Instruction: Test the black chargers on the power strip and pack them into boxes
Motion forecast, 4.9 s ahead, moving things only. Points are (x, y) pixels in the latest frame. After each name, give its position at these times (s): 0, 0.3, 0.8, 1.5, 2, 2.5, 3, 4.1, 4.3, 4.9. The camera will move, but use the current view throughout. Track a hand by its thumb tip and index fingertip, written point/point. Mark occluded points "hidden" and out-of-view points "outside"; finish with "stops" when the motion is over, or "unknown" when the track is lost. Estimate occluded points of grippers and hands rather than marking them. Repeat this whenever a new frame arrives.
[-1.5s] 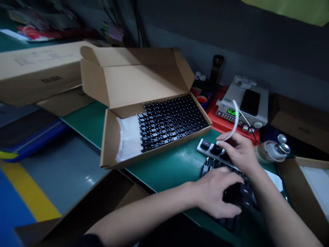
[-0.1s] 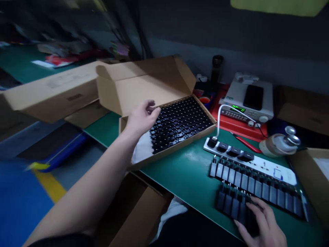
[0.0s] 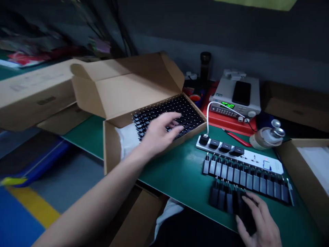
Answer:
white test cable: (209, 104) (210, 105) (209, 110) (209, 109) (233, 108) (223, 119) (224, 120) (226, 119) (239, 113) (220, 123)
pair of black chargers: (209, 142) (209, 142) (209, 142) (207, 145) (213, 145) (161, 141) (137, 152) (141, 155) stops
pair of black chargers: (247, 211) (263, 214) (253, 155) (255, 157) hidden hidden hidden hidden hidden hidden
pair of black chargers: (218, 198) (218, 198) (218, 198) (218, 198) (218, 198) (218, 198) (218, 198) (218, 198) (219, 193) (197, 170)
left hand: (180, 125)/(179, 115) (208, 138)/(210, 137) (219, 142)/(219, 144) (208, 150)/(215, 136) (213, 153)/(217, 142) (164, 152)/(164, 124) (143, 160)/(143, 151) (218, 216)/(216, 180) (224, 211)/(226, 190) (193, 178)/(202, 166)
right hand: (239, 215)/(242, 199) (263, 224)/(261, 205) (256, 160)/(250, 157) (256, 160)/(251, 148) (229, 137)/(226, 138) (229, 143)/(226, 141) (228, 143)/(227, 142) (235, 141)/(234, 141) (240, 142)/(238, 143) (245, 147)/(242, 147)

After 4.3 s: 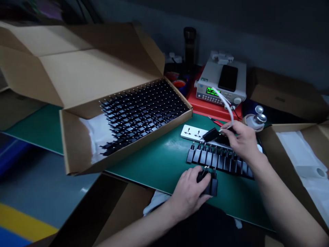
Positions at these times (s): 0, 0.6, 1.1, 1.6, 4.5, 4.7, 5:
white test cable: (223, 99) (204, 110) (203, 110) (204, 109) hidden (211, 112) (210, 114)
pair of black chargers: (213, 136) (212, 134) (212, 134) (212, 134) (100, 152) (94, 156) (94, 156)
pair of black chargers: (204, 180) (179, 160) (201, 133) (196, 131) (192, 130) stops
left hand: (208, 195)/(210, 176) (174, 168)/(184, 156) (194, 134)/(203, 134) (180, 130)/(192, 127) (95, 161)/(106, 147) (95, 157)/(101, 138) (180, 164)/(179, 142)
right hand: (224, 129)/(222, 130) (229, 133)/(225, 134) stops

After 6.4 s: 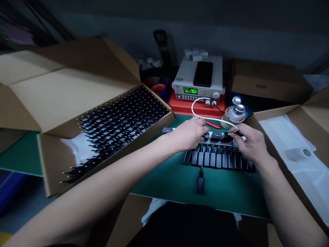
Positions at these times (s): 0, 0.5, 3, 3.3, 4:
white test cable: (194, 113) (195, 118) (157, 95) (157, 95) (160, 90)
pair of black chargers: (222, 137) (222, 137) (82, 154) hidden hidden
pair of black chargers: hidden hidden (246, 162) (252, 165) (246, 150)
left hand: (198, 137)/(204, 133) (189, 139)/(202, 130) (92, 150)/(90, 147) (113, 133)/(110, 125) (175, 127)/(178, 124)

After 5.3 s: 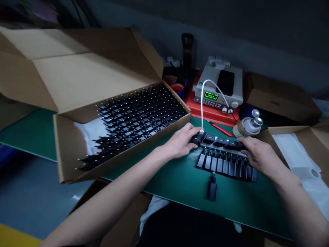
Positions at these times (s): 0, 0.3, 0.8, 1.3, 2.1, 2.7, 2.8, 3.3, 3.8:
white test cable: (205, 82) (205, 82) (197, 87) (207, 88) (242, 81) (199, 110) (200, 110) (200, 111) (227, 104)
pair of black chargers: (196, 139) (195, 139) (194, 141) (194, 141) (196, 137) (90, 126) (82, 122) hidden hidden
left hand: (195, 146)/(203, 130) (195, 146)/(201, 132) (194, 147)/(200, 133) (195, 148)/(200, 135) (197, 147)/(200, 134) (98, 136)/(90, 109) (89, 131)/(84, 115) (83, 125)/(93, 116) (207, 171)/(210, 158)
right hand: (244, 148)/(237, 140) (242, 149)/(237, 140) (196, 132)/(196, 135) (198, 133)/(199, 137) (219, 129)/(218, 127) (212, 134)/(210, 132) (212, 134)/(210, 132) (210, 134)/(209, 133) (227, 136)/(225, 136)

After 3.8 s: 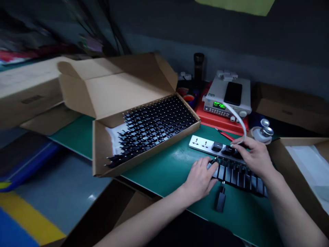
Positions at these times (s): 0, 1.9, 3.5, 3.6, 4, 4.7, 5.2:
white test cable: (235, 114) (212, 123) hidden hidden (217, 131) (223, 137) (225, 132)
pair of black chargers: (223, 149) (228, 148) (114, 120) hidden hidden hidden hidden
pair of black chargers: (213, 167) (200, 141) stops
pair of black chargers: hidden hidden hidden (223, 173) (223, 173) (218, 171) (232, 150)
left hand: (216, 180)/(218, 166) (223, 156)/(228, 145) (112, 128)/(120, 119) (130, 127)/(134, 117) (226, 212)/(230, 200) (218, 179)/(222, 167) (223, 154)/(233, 153)

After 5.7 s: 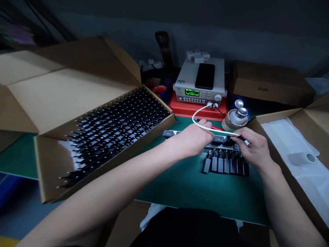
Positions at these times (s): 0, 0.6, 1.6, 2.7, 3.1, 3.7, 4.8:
white test cable: (195, 123) (194, 124) (181, 93) (157, 97) (157, 97) (154, 100) (158, 103)
pair of black chargers: (224, 140) (224, 140) (219, 165) (69, 133) hidden hidden hidden
pair of black chargers: (207, 139) (204, 138) (199, 138) stops
pair of black chargers: (243, 167) (243, 167) hidden hidden hidden (224, 142) (221, 140)
left hand: (199, 139)/(204, 141) (199, 144)/(211, 131) (207, 178)/(211, 157) (65, 136)/(67, 126) (134, 130)/(135, 116) (169, 131)/(170, 130) (173, 139)/(176, 128)
right hand: (235, 138)/(232, 138) (235, 138)/(231, 138) (180, 126)/(181, 125) unknown

